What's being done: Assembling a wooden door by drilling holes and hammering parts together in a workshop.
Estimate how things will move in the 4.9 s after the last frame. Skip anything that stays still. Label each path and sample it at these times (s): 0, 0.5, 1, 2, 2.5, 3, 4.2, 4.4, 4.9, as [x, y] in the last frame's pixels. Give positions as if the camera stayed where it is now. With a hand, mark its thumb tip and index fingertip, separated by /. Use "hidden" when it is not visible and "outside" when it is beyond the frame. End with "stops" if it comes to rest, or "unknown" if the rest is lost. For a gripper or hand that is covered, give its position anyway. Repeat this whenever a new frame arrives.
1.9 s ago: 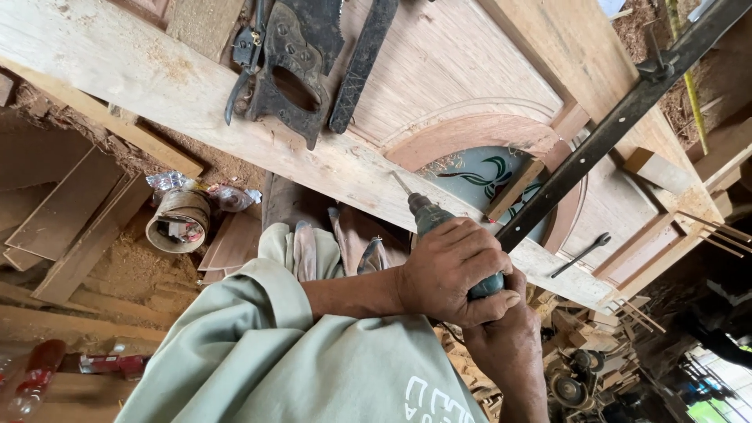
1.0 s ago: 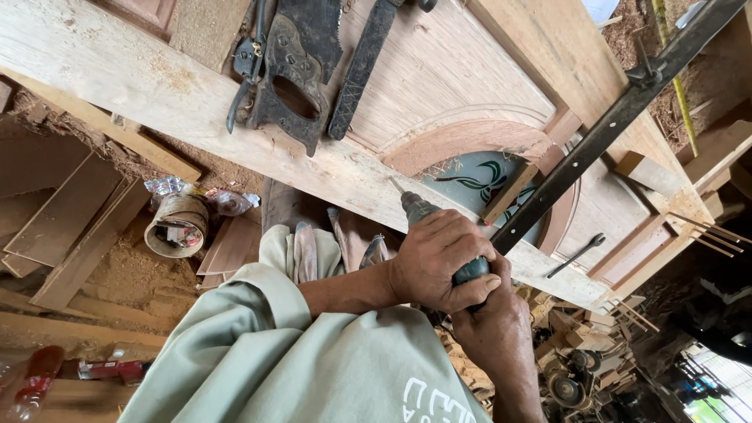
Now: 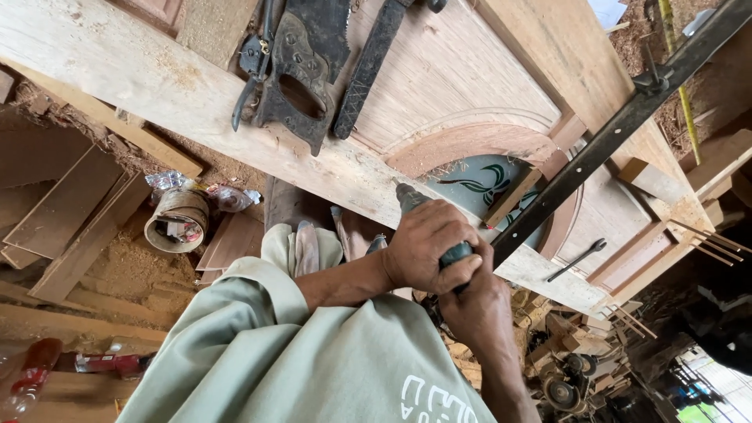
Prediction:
dark green corded electric drill: [432, 228] [437, 235] [489, 301] [616, 359] [619, 348] [617, 344] [628, 334] [625, 333] [618, 327]
left hand: [475, 255]/[470, 246] [482, 264]/[475, 254] [555, 377]/[562, 321] [666, 403]/[656, 378] [653, 385]/[651, 364] [654, 382]/[649, 360] [665, 364]/[656, 346] [662, 363]/[652, 344] [650, 353]/[642, 337]
right hand: [449, 281]/[468, 241] [457, 290]/[476, 248] [502, 359]/[526, 311] [585, 391]/[602, 369] [596, 376]/[613, 359] [594, 374]/[610, 357] [608, 359]/[616, 344] [603, 357]/[611, 343] [601, 354]/[610, 337]

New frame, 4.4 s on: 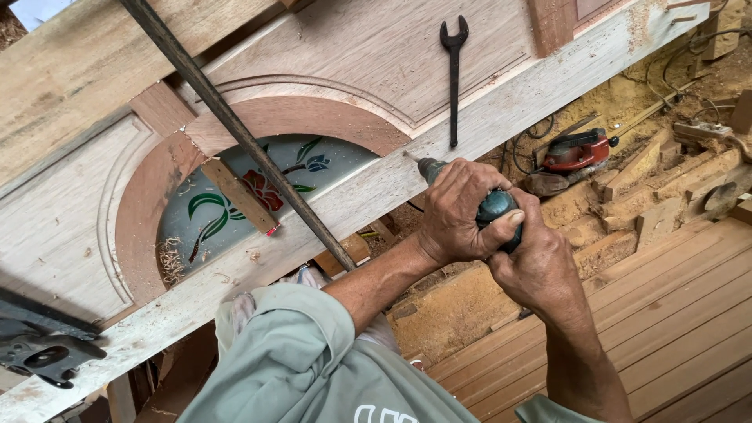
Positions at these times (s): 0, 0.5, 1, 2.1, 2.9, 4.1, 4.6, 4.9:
dark green corded electric drill: [475, 196] [464, 194] [454, 185] [348, 239] [10, 156] outside [20, 86] [34, 81]
left hand: [522, 217]/[509, 186] [507, 208]/[497, 183] [491, 198]/[482, 178] [340, 332]/[339, 257] outside outside outside outside
right hand: [496, 241]/[506, 201] [493, 236]/[498, 195] [481, 229]/[483, 187] [436, 281]/[445, 200] [97, 185]/[85, 114] [45, 122]/[7, 42] [58, 134]/[6, 36] [71, 127]/[21, 29]

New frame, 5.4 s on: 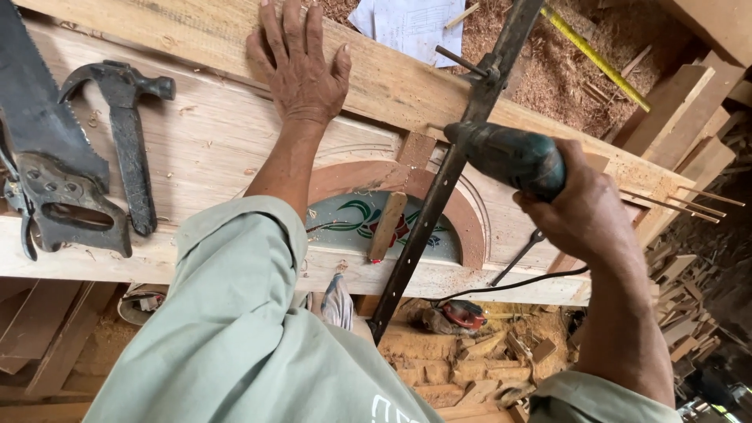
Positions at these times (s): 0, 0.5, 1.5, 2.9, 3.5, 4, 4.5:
dark green corded electric drill: [512, 157] [511, 154] [508, 156] [502, 157] [518, 233] [491, 256] [488, 247]
left hand: [345, 41]/[315, 0] [345, 41]/outside [345, 41]/outside [344, 42]/[313, 1] [353, 65]/[314, 14] [539, 305]/[535, 249] [539, 288]/[529, 242]
right hand: [524, 202]/[546, 148] [523, 198]/[541, 145] [528, 201]/[543, 144] [521, 198]/[531, 143] [528, 277]/[552, 230] [503, 300]/[525, 259] [503, 289]/[521, 246]

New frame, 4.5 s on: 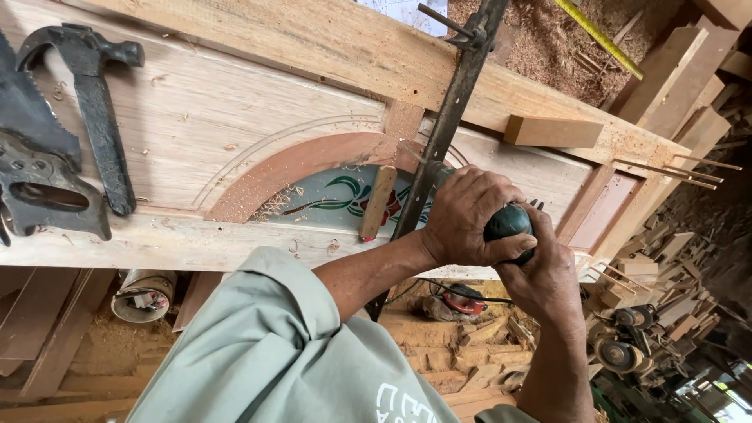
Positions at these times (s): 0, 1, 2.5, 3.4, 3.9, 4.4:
dark green corded electric drill: [482, 210] [478, 197] [473, 182] stops
left hand: [535, 245]/[523, 199] [525, 222]/[513, 180] [514, 198]/[502, 166] stops
right hand: [499, 255]/[516, 209] [492, 239]/[507, 200] [487, 222]/[498, 185] stops

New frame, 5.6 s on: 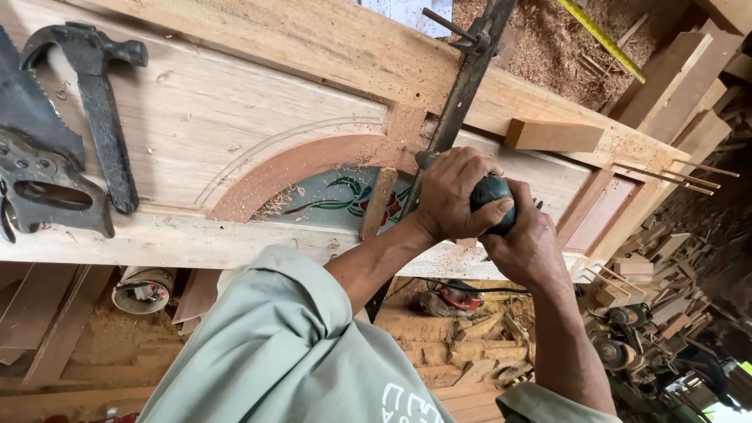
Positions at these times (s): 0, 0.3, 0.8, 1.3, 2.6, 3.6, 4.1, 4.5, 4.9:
dark green corded electric drill: [471, 188] [471, 190] [469, 188] [466, 192] [531, 247] [467, 219] [467, 215] [467, 208] [451, 196]
left hand: [510, 205]/[500, 176] [511, 208]/[500, 177] [510, 205]/[498, 175] [504, 204]/[492, 173] [403, 168]/[410, 128] [511, 260]/[509, 215] [511, 253]/[507, 210] [516, 241]/[510, 201] [493, 221]/[486, 184]
right hand: [484, 231]/[494, 191] [483, 233]/[493, 194] [483, 232]/[492, 191] [480, 226]/[489, 190] [526, 290]/[559, 264] [485, 264]/[502, 228] [482, 260]/[499, 222] [489, 253]/[497, 219] [473, 247]/[481, 202]

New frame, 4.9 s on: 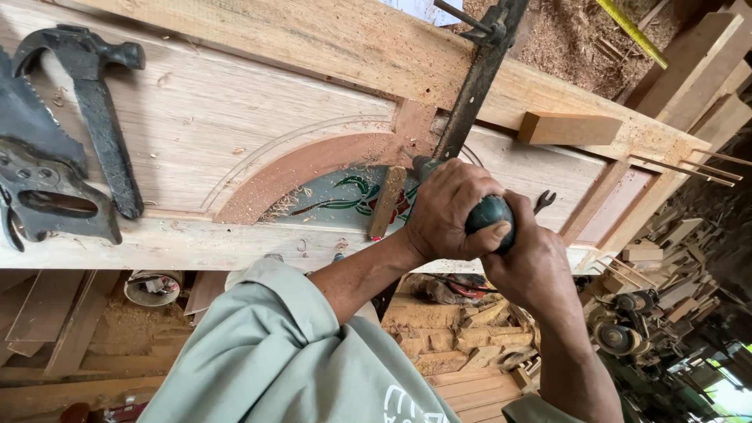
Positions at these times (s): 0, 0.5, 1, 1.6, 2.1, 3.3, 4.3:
dark green corded electric drill: [465, 202] [461, 197] [484, 224] [613, 303] [603, 266] [560, 190] [596, 267]
left hand: [510, 232]/[503, 192] [504, 220]/[498, 186] [533, 255]/[524, 219] [389, 134]/[373, 103] [383, 124]/[373, 97] [377, 111]/[371, 75] [131, 181]/[102, 157]
right hand: [487, 253]/[496, 206] [479, 244]/[488, 199] [505, 267]/[521, 229] [571, 318]/[575, 299] [563, 259]/[552, 245] [529, 200]/[544, 194] [367, 313]/[384, 314]

